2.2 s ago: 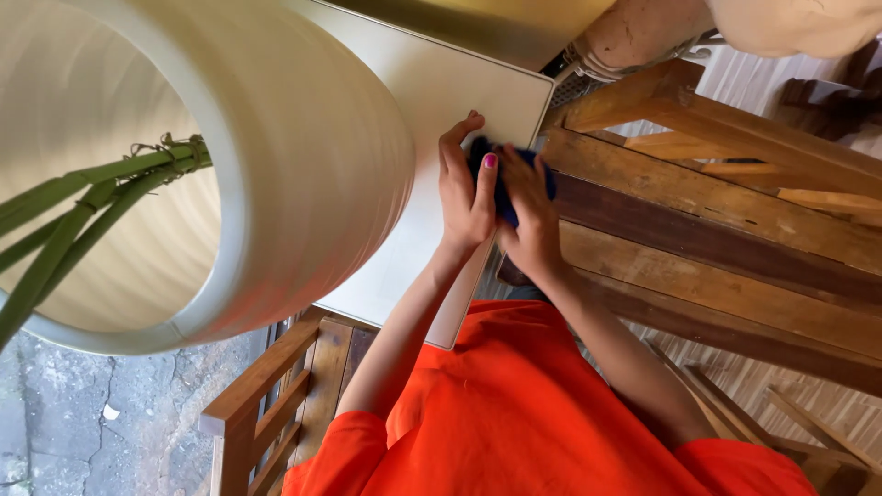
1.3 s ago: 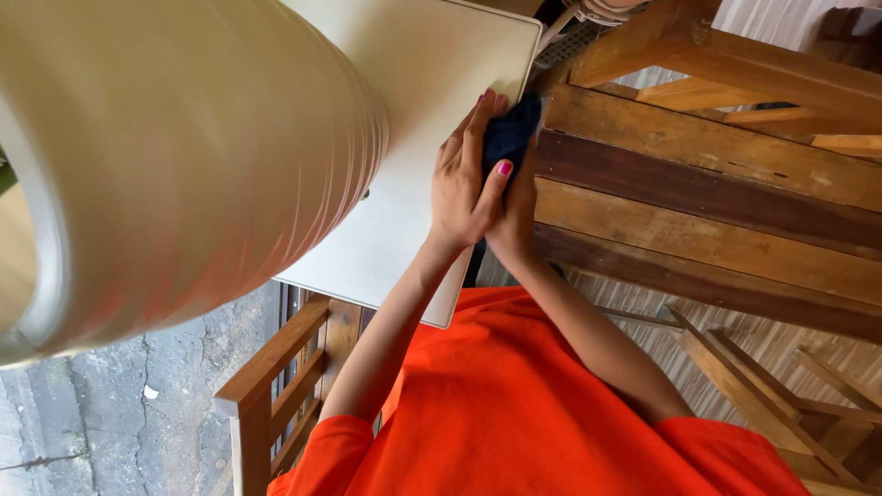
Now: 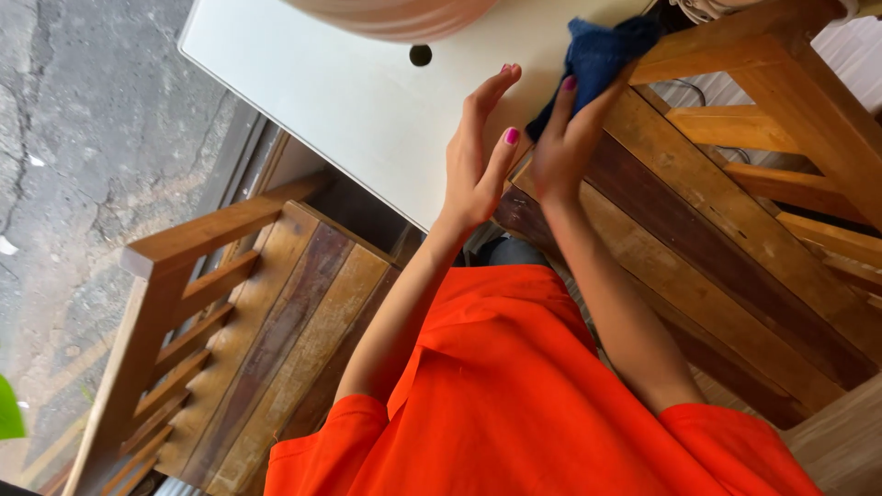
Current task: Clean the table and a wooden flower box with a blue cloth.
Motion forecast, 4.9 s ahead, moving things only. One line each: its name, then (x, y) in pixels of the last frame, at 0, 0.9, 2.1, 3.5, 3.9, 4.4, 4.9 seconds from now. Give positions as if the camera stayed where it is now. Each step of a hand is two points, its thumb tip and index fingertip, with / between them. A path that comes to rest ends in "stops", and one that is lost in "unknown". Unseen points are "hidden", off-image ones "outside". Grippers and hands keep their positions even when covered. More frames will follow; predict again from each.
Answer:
blue cloth: (595, 66) (586, 101) outside outside outside outside outside
left hand: (513, 131)/(504, 73) (530, 139)/(523, 94) outside outside outside outside outside
right hand: (571, 82)/(630, 58) (587, 119)/(633, 75) outside outside outside outside outside

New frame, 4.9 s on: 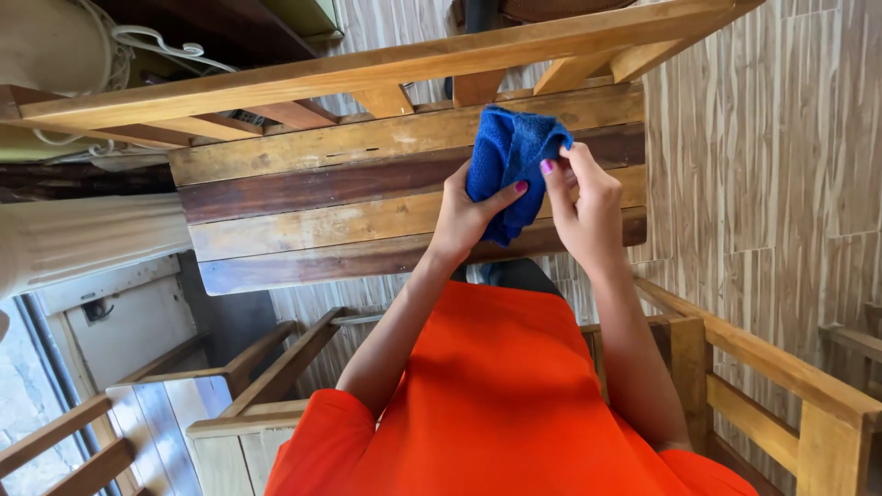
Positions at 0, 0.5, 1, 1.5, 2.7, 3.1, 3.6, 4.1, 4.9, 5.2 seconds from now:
blue cloth: (513, 168) (637, 161) (722, 203) (618, 244) (493, 488) outside outside outside outside outside
left hand: (522, 185)/(514, 161) (641, 173)/(630, 160) (726, 214)/(700, 193) (600, 264)/(592, 242) (504, 485)/(501, 466) outside outside outside outside outside
right hand: (543, 165)/(554, 155) (690, 145)/(687, 145) (774, 193)/(760, 169) (650, 259)/(628, 221) outside outside outside outside outside outside

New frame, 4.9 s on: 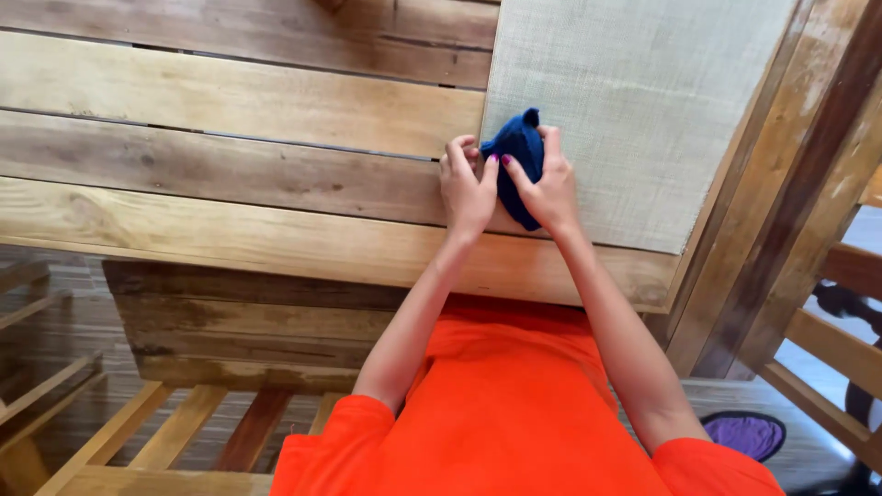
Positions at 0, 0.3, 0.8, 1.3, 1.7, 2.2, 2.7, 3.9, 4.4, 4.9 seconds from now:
blue cloth: (517, 165) (525, 168) (530, 173) (462, 188) (353, 171) (343, 101) (330, 21) (344, 83) (271, 82) (329, 51)
wooden flower box with red roses: (331, 4) (331, 4) (331, 4) (331, 4) (331, 4) (331, 4) (331, 4) (329, 84) (333, 87) (341, 73)
left hand: (493, 157)/(471, 138) (501, 155)/(487, 139) (489, 172)/(478, 131) (451, 187)/(409, 121) (337, 135)/(332, 122) (297, 68)/(295, 49) (315, 0)/outside (291, 87)/(295, 69) (276, 92)/(291, 80) (284, 68)/(292, 46)
right hand: (506, 158)/(535, 131) (518, 154)/(542, 129) (529, 160)/(546, 126) (465, 199)/(466, 149) (338, 166)/(338, 131) (340, 82)/(363, 80) outside (362, 16)/outside (275, 96)/(273, 40) (337, 71)/outside

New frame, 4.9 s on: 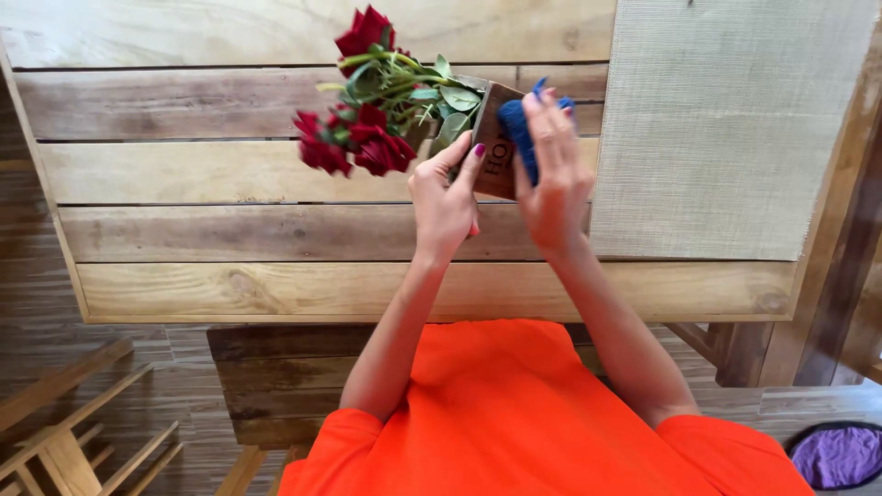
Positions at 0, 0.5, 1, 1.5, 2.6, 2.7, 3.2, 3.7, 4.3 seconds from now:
blue cloth: (528, 131) (562, 145) (501, 176) (504, 157) (488, 153) (501, 148) (498, 174) (498, 131) (527, 179)
wooden flower box with red roses: (493, 143) (501, 159) (496, 154) (483, 143) (460, 153) (463, 154) (488, 149) (478, 148) (487, 160)
left hand: (481, 149)/(479, 130) (481, 156)/(484, 140) (468, 147)/(474, 144) (472, 150)/(475, 152) (448, 128)/(435, 108) (446, 129)/(435, 108) (457, 117)/(460, 107) (465, 119)/(466, 105) (455, 121)/(459, 111)
right hand: (525, 145)/(536, 94) (547, 158)/(549, 123) (495, 204)/(485, 174) (495, 180)/(491, 142) (488, 149)/(495, 104) (500, 142)/(503, 95) (497, 193)/(479, 166) (493, 153)/(488, 104) (523, 191)/(515, 162)

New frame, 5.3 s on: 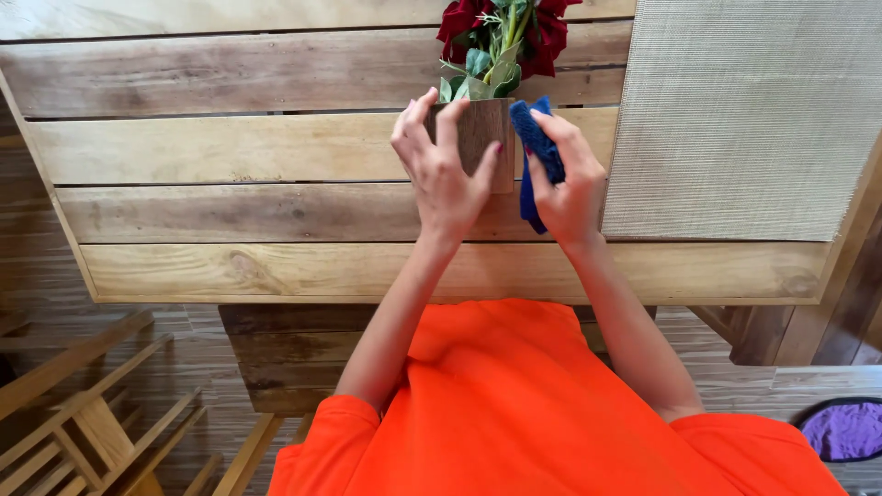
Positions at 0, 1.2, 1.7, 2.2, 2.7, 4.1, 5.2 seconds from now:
blue cloth: (537, 157) (517, 153) (500, 155) (489, 134) (509, 149) (521, 211) (538, 156)
wooden flower box with red roses: (477, 141) (511, 144) (483, 154) (476, 157) (482, 155) (486, 157) (496, 160)
left hand: (495, 146)/(461, 100) (500, 178)/(486, 118) (458, 162)/(453, 119) (486, 187)/(435, 111) (485, 196)/(431, 110) (482, 189)/(492, 113) (509, 180)/(464, 107)
right hand: (535, 152)/(540, 115) (514, 181)/(502, 140) (500, 178)/(486, 138) (454, 171)/(443, 128) (498, 183)/(479, 165) (522, 222)/(510, 195) (510, 184)/(526, 114)

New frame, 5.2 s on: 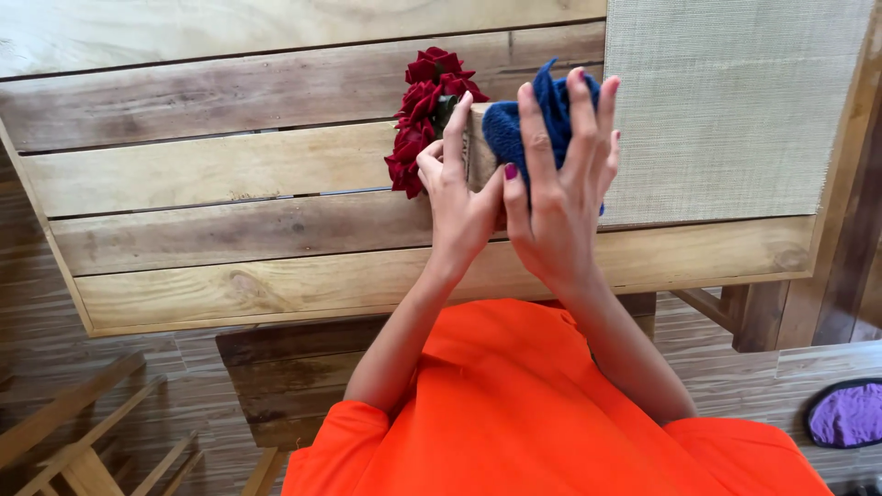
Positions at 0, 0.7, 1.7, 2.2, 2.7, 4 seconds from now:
blue cloth: (540, 134) (554, 141) (519, 183) (509, 163) (554, 115) (542, 142)
wooden flower box with red roses: (496, 149) (501, 139) (513, 142) (514, 147) (509, 155) (499, 143)
left hand: (510, 168)/(462, 100) (508, 196)/(455, 100) (503, 184)/(464, 91) (501, 198)/(470, 105) (509, 198)/(474, 102) (497, 183)/(469, 92)
right hand: (515, 165)/(526, 94) (516, 167)/(544, 113) (507, 212)/(488, 177) (499, 188)/(480, 139) (546, 144)/(538, 92) (538, 170)/(531, 125)

